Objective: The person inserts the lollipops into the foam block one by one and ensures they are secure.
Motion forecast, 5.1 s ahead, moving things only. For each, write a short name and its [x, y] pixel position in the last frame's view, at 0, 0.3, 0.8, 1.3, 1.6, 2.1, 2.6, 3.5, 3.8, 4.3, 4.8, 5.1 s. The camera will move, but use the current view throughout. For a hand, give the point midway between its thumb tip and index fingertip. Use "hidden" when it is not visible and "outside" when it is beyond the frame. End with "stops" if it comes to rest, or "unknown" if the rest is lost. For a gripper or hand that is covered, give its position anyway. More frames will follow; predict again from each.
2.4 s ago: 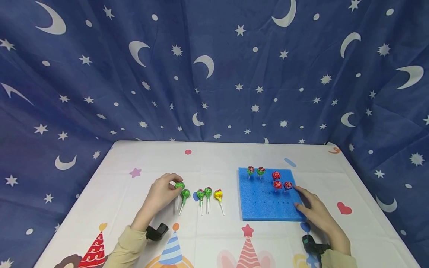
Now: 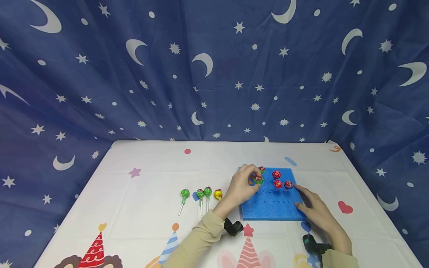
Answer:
green lollipop: [258, 180] [262, 180] [264, 181] [265, 183] [265, 184] [265, 185] [266, 184] stops
left hand: [260, 181] [263, 181] [266, 182] [266, 183] [266, 185] [266, 185] [267, 185] [255, 184] [246, 186] [231, 186] [214, 188] [203, 187]

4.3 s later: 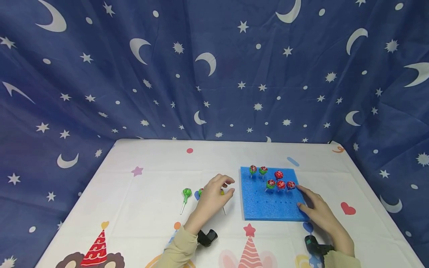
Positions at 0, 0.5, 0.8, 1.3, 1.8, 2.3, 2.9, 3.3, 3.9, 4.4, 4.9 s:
green lollipop: [187, 194] [187, 194] [187, 194] [187, 194] [187, 193] [187, 192] [186, 193] [185, 190] [190, 187] [201, 186] [216, 184]
left hand: [233, 186] [216, 187] [205, 186] [191, 186] [189, 190] [189, 190] [188, 191] [187, 189] [191, 187] [202, 187] [216, 185]

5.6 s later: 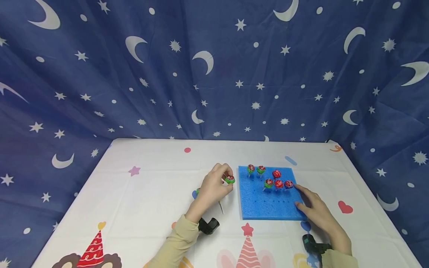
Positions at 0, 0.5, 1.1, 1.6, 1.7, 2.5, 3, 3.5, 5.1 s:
green lollipop: [229, 180] [241, 179] [254, 179] [255, 180] [254, 181] [255, 184] stops
left hand: [230, 182] [242, 181] [255, 180] [256, 181] [256, 182] [257, 185] [257, 185] [257, 185] [219, 186]

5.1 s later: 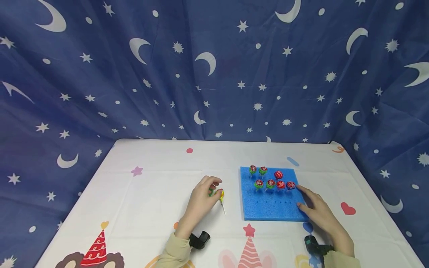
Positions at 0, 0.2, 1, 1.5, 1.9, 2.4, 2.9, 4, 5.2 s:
green lollipop: [202, 193] [202, 193] [202, 193] [201, 193] [201, 193] [199, 194] [202, 190] [243, 193] [274, 191]
left hand: [221, 187] [217, 187] [208, 188] [205, 191] [203, 192] [201, 192] [207, 191] [245, 194] [276, 191]

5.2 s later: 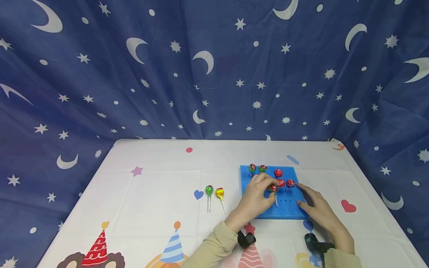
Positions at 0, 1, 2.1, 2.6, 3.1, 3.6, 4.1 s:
green lollipop: [273, 189] [282, 191] [284, 195] stops
left hand: [276, 189] [283, 190] [284, 194] [280, 195] [269, 195] [252, 193] [232, 190]

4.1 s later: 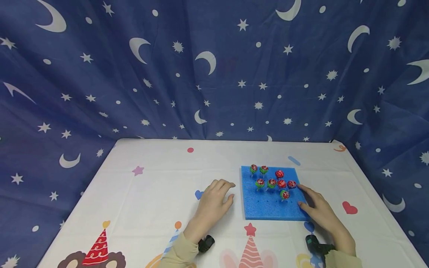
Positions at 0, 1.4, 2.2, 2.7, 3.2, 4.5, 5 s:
green lollipop: hidden [209, 190] [208, 188] [215, 186] [223, 186] [251, 189] [260, 190]
left hand: [233, 190] [213, 188] [211, 186] [217, 186] [225, 186] [254, 190] [263, 190]

